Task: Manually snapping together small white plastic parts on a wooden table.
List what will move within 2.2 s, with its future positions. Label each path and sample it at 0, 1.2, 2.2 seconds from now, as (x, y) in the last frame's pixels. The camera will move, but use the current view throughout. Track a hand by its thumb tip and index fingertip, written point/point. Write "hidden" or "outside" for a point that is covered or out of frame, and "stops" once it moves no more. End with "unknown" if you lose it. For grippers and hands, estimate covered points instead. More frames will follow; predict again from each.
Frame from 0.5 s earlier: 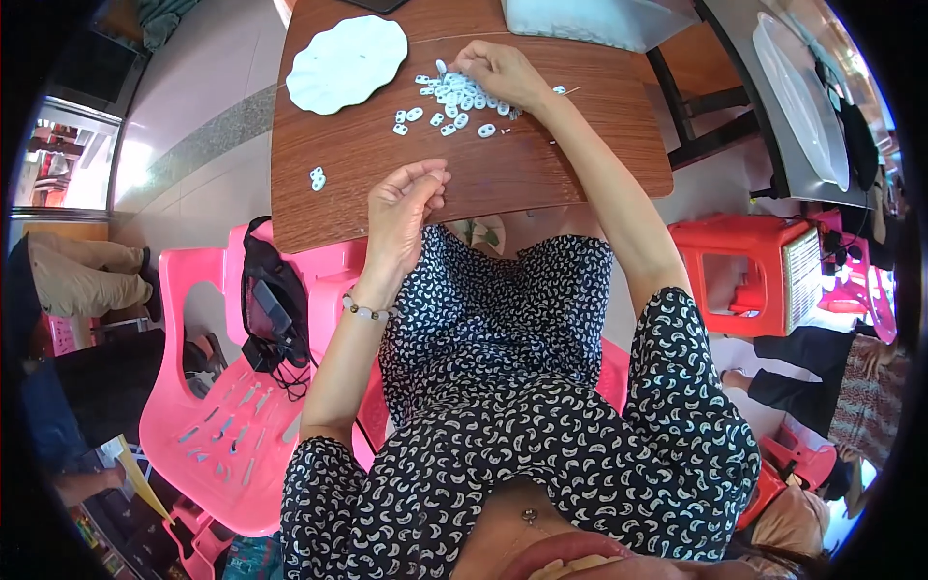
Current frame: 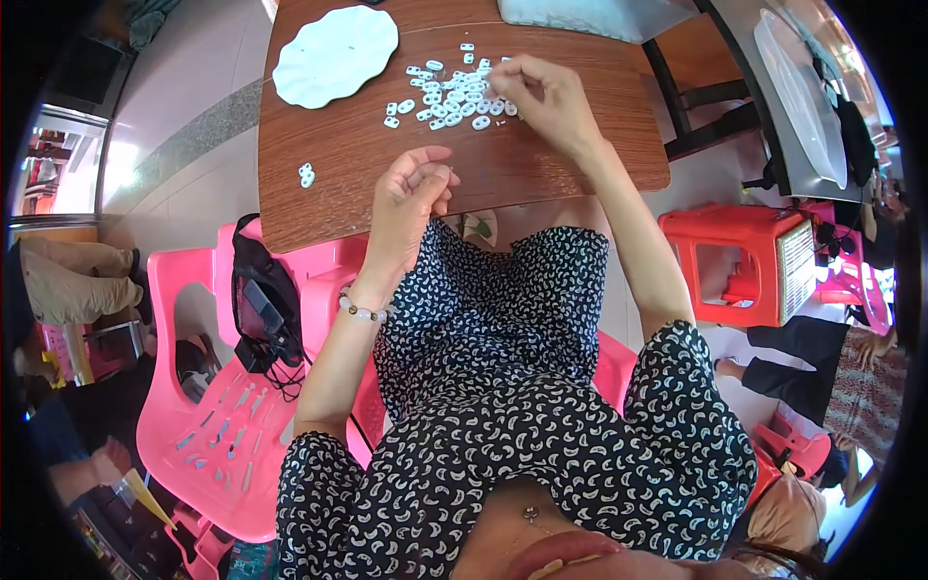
small white plastic part: (489, 77) hidden (548, 199)
left hand: (447, 171)/(449, 155) (511, 218)/(518, 231) (525, 201)/(529, 203)
right hand: (496, 84)/(492, 82) (538, 234)/(542, 226) (556, 204)/(548, 200)

